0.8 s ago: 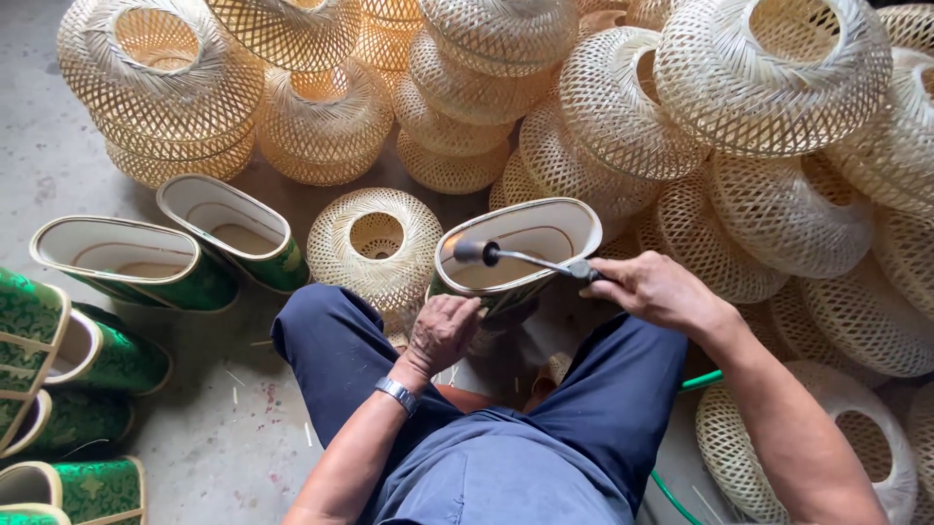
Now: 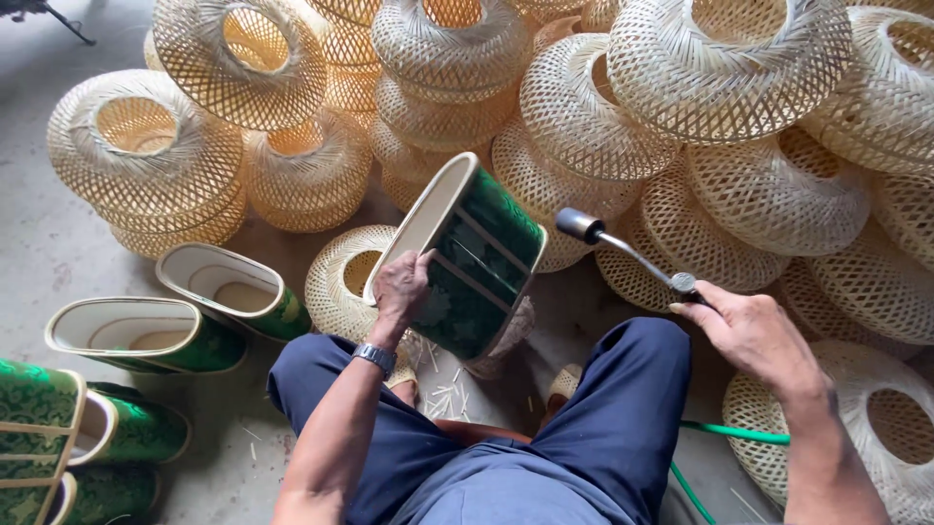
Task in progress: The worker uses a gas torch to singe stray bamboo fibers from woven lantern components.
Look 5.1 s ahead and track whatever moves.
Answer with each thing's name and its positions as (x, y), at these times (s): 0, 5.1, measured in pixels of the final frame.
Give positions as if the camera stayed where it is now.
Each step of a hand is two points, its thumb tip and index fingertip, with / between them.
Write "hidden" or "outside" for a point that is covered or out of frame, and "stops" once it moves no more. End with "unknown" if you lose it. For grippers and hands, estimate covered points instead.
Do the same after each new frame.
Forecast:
gas torch with green hose: (630, 254) (579, 220)
green brocade oval lantern shell: (458, 257) (157, 494)
green brocade oval lantern shell: (143, 335) (271, 452)
left hand: (431, 253)/(420, 268) (294, 475)/(292, 478)
right hand: (682, 304)/(679, 287) (634, 250)/(635, 238)

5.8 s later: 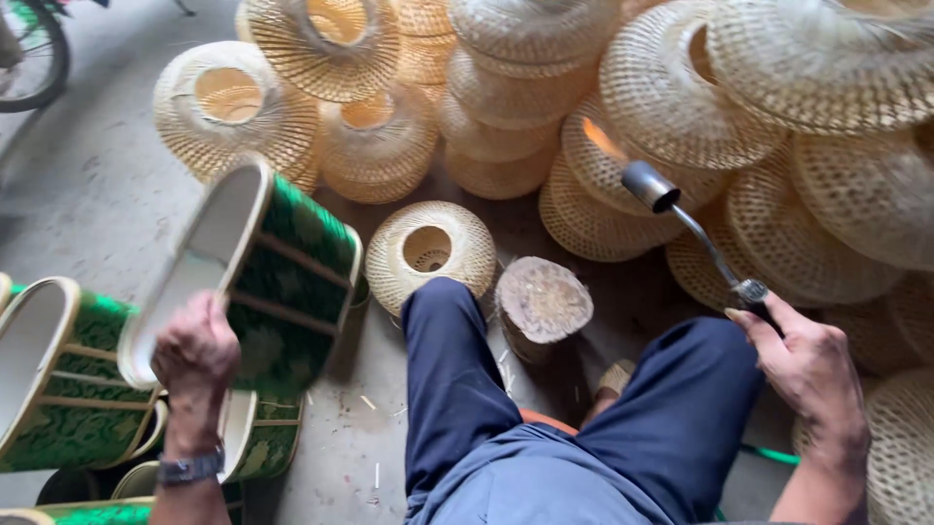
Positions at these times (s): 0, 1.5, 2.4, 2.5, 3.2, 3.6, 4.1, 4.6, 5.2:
gas torch with green hose: (700, 238) (655, 261) (692, 270) (651, 284) (580, 265) (598, 277) (595, 272) (722, 283) (666, 311)
green brocade oval lantern shell: (245, 280) (545, 281) (545, 281) (545, 281) (545, 281) (545, 281) (551, 282) (520, 279) (482, 215)
left hand: (221, 299)/(221, 300) (459, 302)/(443, 281) (452, 299)/(441, 283) (446, 298)/(438, 282) (419, 292)/(413, 280) (439, 297)/(435, 285) (499, 331)/(493, 305) (503, 283)/(491, 286) (411, 228)/(414, 242)
right hand: (741, 317)/(748, 294) (710, 314)/(720, 295) (752, 294)/(769, 285) (719, 305)/(728, 290) (636, 289)/(633, 267) (634, 297)/(648, 287) (641, 302)/(652, 292) (775, 364)/(781, 332) (722, 375)/(727, 352)

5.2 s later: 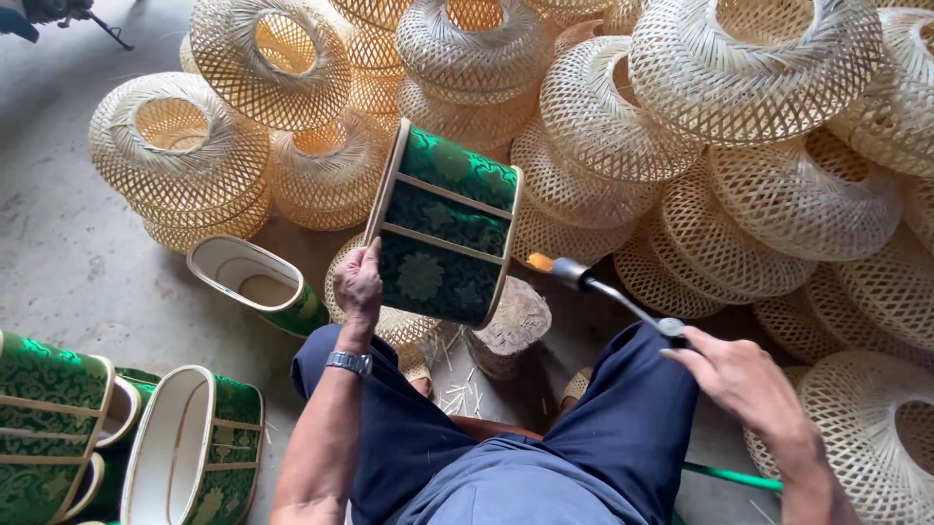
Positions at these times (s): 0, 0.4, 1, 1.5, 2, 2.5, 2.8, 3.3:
gas torch with green hose: (616, 298) (628, 292) (705, 235) (708, 246) (594, 249) (563, 242) (636, 256) (559, 293)
green brocade oval lantern shell: (444, 226) (455, 228) (504, 253) (505, 275) (492, 282) (496, 279) (496, 270) (466, 277)
left hand: (376, 240)/(379, 254) (402, 232)/(395, 235) (461, 278)/(458, 272) (455, 263)/(412, 246) (471, 267)/(426, 244) (469, 289)/(458, 262) (497, 347)/(488, 333) (425, 273)/(424, 272)
right hand: (669, 349)/(672, 329) (691, 340)/(685, 322) (747, 302)/(746, 280) (748, 316)/(747, 297) (650, 291)/(642, 279) (613, 284)/(608, 270) (679, 313)/(684, 288) (610, 325)/(601, 306)

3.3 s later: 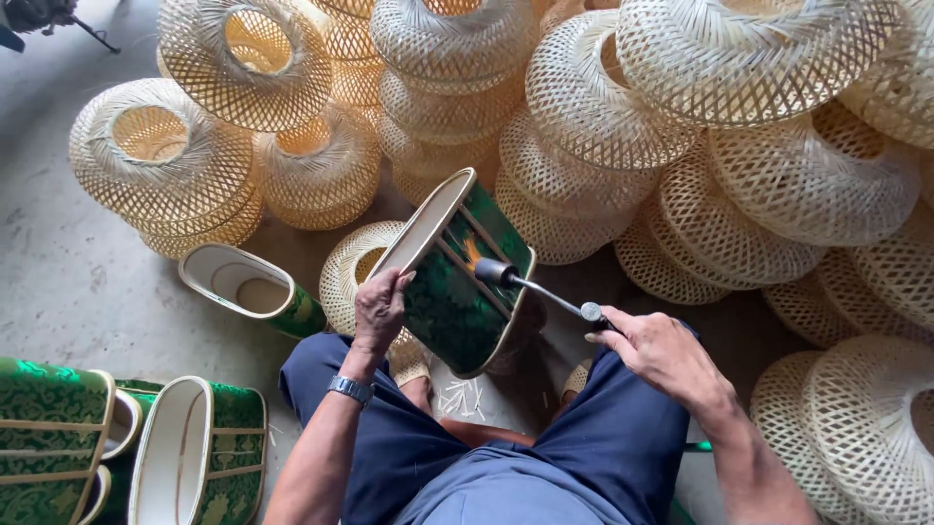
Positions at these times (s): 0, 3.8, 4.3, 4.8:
green brocade oval lantern shell: (452, 274) (101, 472) stops
green brocade oval lantern shell: (250, 289) (250, 289) (224, 289) (284, 399)
left hand: (407, 274)/(406, 272) (287, 345)/(269, 327) (310, 319)/(282, 302) (332, 450)/(321, 445)

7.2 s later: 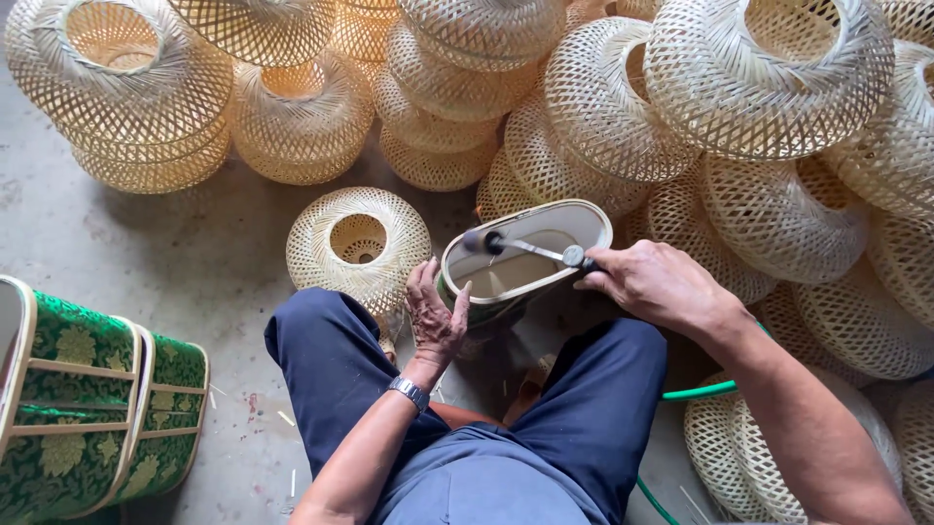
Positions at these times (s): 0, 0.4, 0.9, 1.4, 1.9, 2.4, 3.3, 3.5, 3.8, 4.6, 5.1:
gas torch with green hose: (531, 251) (575, 273) (610, 249) (570, 273) (566, 271) (595, 275) (620, 230) (629, 239) (629, 251) (578, 244) (596, 250)
green brocade oval lantern shell: (522, 260) (522, 258) (524, 261) (528, 259) (520, 262) (510, 268) (488, 283) (492, 277) (430, 243) (463, 213) (438, 200)
left hand: (468, 288)/(427, 258) (425, 238)/(415, 222) (482, 314)/(477, 304) (475, 307)/(478, 301) (441, 286)/(414, 252) (572, 357)/(570, 345) (517, 354)/(489, 324) (548, 339)/(520, 323) (443, 250)/(429, 247) (408, 241)/(402, 237) (381, 242)/(382, 236)
right hand: (588, 281)/(587, 260) (631, 298)/(628, 278) (647, 280)/(670, 274) (595, 286)/(611, 277) (637, 299)/(623, 278) (655, 306)/(646, 286) (677, 277)/(664, 262) (688, 285)/(674, 270) (687, 299)/(670, 288) (639, 289)/(634, 266) (645, 297)/(644, 281)

